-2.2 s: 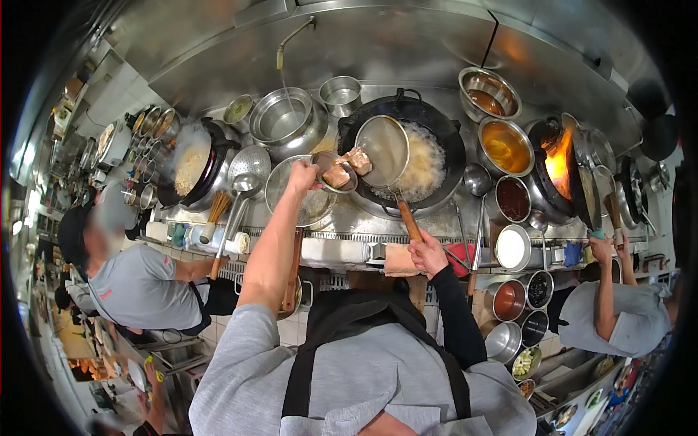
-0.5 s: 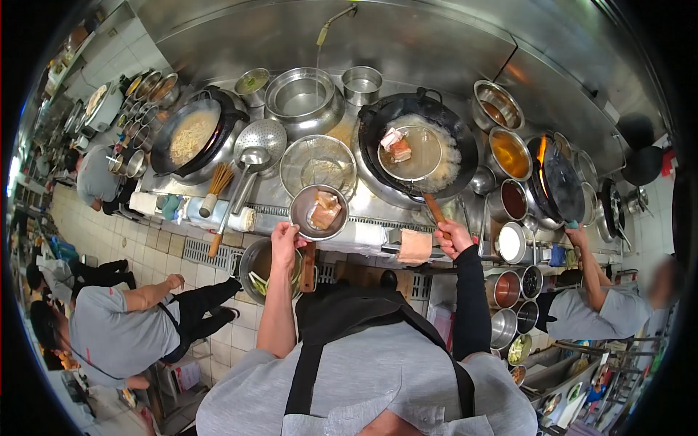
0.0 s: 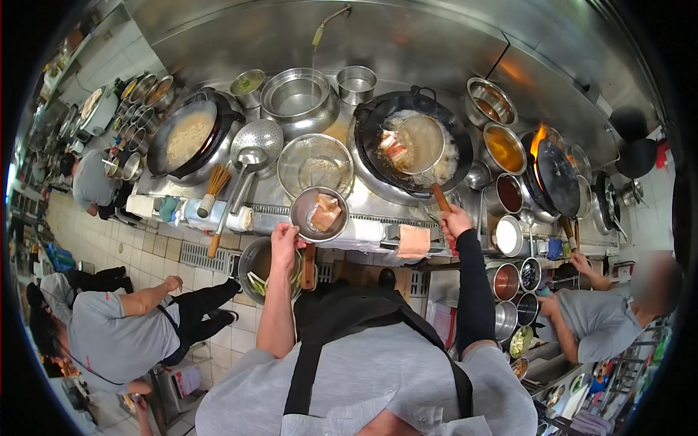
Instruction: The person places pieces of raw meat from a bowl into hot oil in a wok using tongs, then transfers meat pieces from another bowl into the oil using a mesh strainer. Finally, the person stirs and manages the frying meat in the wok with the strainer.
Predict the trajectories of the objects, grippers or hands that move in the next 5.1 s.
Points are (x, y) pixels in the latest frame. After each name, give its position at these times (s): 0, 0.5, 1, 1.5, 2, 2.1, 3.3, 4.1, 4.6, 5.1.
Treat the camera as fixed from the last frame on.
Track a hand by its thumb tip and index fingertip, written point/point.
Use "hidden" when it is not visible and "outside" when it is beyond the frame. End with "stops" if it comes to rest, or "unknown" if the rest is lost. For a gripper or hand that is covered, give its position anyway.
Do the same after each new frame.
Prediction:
small steel bowl: (320, 214) (314, 220) (311, 222) (307, 223) (329, 217) (330, 216) (340, 211) (373, 143) (357, 155) (316, 191)
mesh strainer with wooden handle: (417, 145) (410, 138) (402, 148) (417, 159) (426, 156) (426, 159) (418, 127) (418, 137) (414, 139) (374, 133)
raw meat pieces: (324, 213) (320, 219) (317, 222) (313, 221) (334, 215) (336, 214) (346, 209) (379, 149) (361, 158) (321, 191)
left hand: (297, 226)/(294, 228) (292, 233)/(290, 234) (288, 235)/(286, 236) (285, 237)/(283, 237) (307, 232)/(303, 233) (308, 232)/(305, 233) (318, 228)/(315, 230) (360, 147)/(356, 149) (341, 164)/(337, 167) (299, 208)/(295, 210)
right hand: (442, 213)/(442, 210) (437, 210)/(440, 197) (439, 217)/(441, 201) (468, 237)/(470, 219) (479, 228)/(479, 210) (489, 226)/(486, 208) (448, 208)/(450, 190) (450, 235)/(448, 218) (437, 234)/(439, 216) (413, 238)/(417, 217)

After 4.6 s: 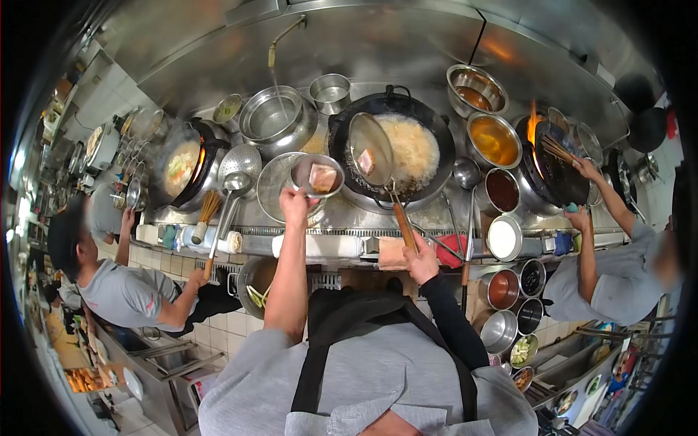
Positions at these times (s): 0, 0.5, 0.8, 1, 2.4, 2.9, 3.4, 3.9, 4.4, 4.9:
small steel bowl: (317, 175) (281, 216) (286, 196) (316, 169) (290, 196) (283, 218) (269, 227) (272, 230) (283, 226) (285, 226)
mesh strainer with wooden handle: (372, 150) (325, 153) (338, 148) (352, 150) (361, 160) (370, 161) (414, 157) (428, 157) (418, 159) (361, 149)
raw meat pieces: (322, 178) (286, 216) (289, 198) (319, 172) (350, 161) (350, 164) (390, 175) (411, 164) (404, 173) (351, 163)
left hand: (302, 187)/(299, 190) (266, 234)/(263, 236) (273, 207)/(271, 210) (298, 182)/(296, 180) (283, 209)/(280, 212) (272, 231)/(269, 236) (257, 240)/(254, 245) (259, 244)/(256, 248) (268, 239)/(266, 244) (270, 241)/(267, 245)
right hand: (406, 250)/(409, 230) (376, 258)/(379, 235) (384, 260)/(391, 236) (388, 262)/(396, 241) (400, 242)/(399, 237) (403, 247)/(403, 244) (453, 243)/(455, 231) (461, 247)/(462, 235) (470, 246)/(469, 230) (392, 238)/(398, 221)

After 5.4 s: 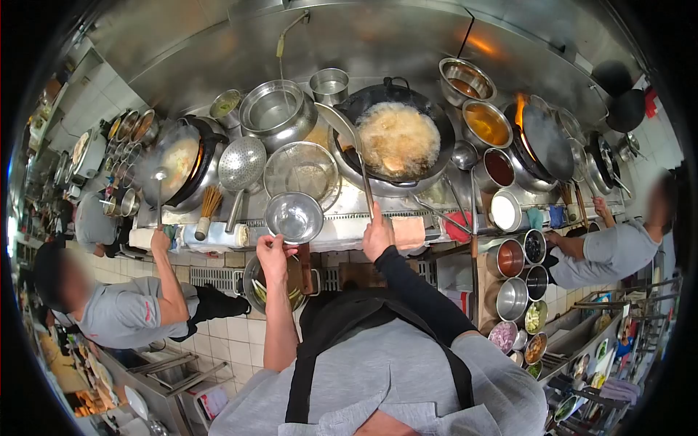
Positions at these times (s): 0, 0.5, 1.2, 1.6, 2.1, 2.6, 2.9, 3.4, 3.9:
small steel bowl: (293, 218) (289, 225) (288, 226) (299, 225) (303, 233) (317, 226) (320, 222) (319, 215) (310, 222)
mesh strainer with wooden handle: (341, 129) (381, 133) (372, 157) (374, 127) (417, 117) (439, 147) (414, 165) (389, 118) (442, 130)
left hand: (279, 235)/(277, 238) (273, 241)/(271, 244) (273, 241)/(270, 245) (284, 242)/(281, 244) (287, 252)/(285, 255) (300, 244)/(298, 247) (304, 240)/(301, 244) (303, 234)/(300, 238) (293, 241)/(291, 244)
right hand: (370, 227)/(379, 202) (448, 208)/(450, 187) (465, 200)/(453, 181) (406, 202)/(406, 185) (471, 163)/(468, 149) (531, 170)/(516, 151) (501, 187)/(485, 173) (426, 190)/(425, 176) (471, 199)/(473, 185)

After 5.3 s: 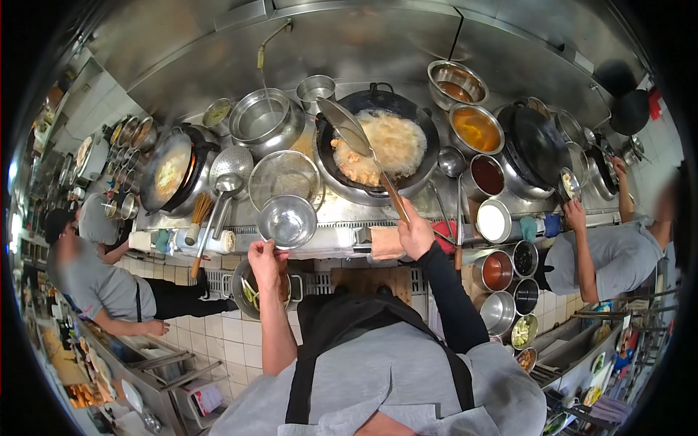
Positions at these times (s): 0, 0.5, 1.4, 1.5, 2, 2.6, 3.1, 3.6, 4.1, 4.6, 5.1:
small steel bowl: (287, 221) (282, 228) (294, 224) (298, 219) (297, 218) (305, 215) (295, 229) (293, 234) (306, 233) (316, 238) (319, 243)
mesh strainer with wooden handle: (345, 128) (355, 121) (356, 126) (360, 146) (371, 144) (383, 113) (418, 116) (411, 126) (380, 135) (375, 140) (400, 144)
left hand: (270, 240)/(268, 243) (268, 246)/(266, 249) (277, 242)/(275, 245) (280, 236)/(278, 240) (280, 235)/(277, 239) (287, 233)/(284, 236) (279, 247)/(277, 250) (278, 253)/(276, 256) (289, 251)/(287, 255) (301, 256)/(299, 258) (303, 260)/(301, 264)
right hand: (402, 223)/(405, 199) (403, 199)/(406, 176) (420, 212)/(421, 183) (427, 220)/(425, 192) (445, 216)/(439, 185) (430, 198)/(432, 174) (464, 182)/(464, 161) (469, 213)/(470, 187) (417, 216)/(422, 193) (431, 223)/(433, 197) (470, 220)/(464, 193)

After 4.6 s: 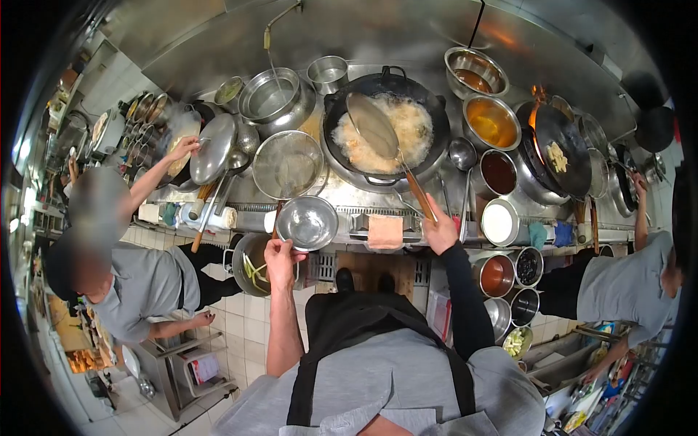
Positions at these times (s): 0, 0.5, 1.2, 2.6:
small steel bowl: (306, 223) (309, 229) (306, 227) (262, 214)
mesh strainer with wooden handle: (373, 126) (398, 133) (412, 116) (342, 112)
left hand: (290, 240)/(288, 242) (291, 245)/(288, 248) (288, 244)/(285, 247) (243, 226)/(242, 228)
right hand: (427, 219)/(431, 192) (467, 222)/(463, 191) (446, 211)/(452, 181) (360, 202)/(371, 180)

